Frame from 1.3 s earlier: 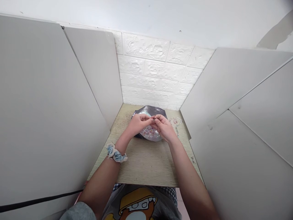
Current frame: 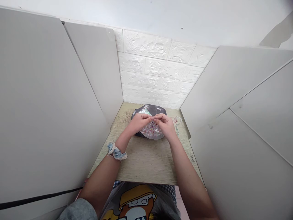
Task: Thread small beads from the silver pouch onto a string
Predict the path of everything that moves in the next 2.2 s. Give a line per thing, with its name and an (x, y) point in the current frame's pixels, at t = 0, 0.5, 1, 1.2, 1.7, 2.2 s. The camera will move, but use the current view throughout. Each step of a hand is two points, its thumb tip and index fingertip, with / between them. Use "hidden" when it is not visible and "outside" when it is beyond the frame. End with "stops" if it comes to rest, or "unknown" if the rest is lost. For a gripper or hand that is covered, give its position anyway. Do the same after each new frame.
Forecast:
thin clear string: (152, 118) (153, 119) (153, 119) (153, 119) (155, 118) (166, 114)
right hand: (154, 119)/(155, 120) (154, 121)/(154, 121) (155, 120)/(155, 120) (155, 120)/(154, 120) (161, 116)/(160, 116) (183, 110)/(182, 112)

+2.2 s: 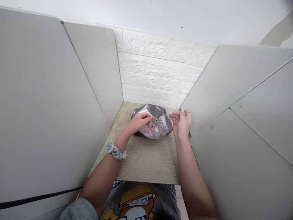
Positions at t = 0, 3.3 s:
left hand: (154, 118)/(153, 121) (165, 128)/(163, 131)
right hand: (183, 110)/(182, 112) outside

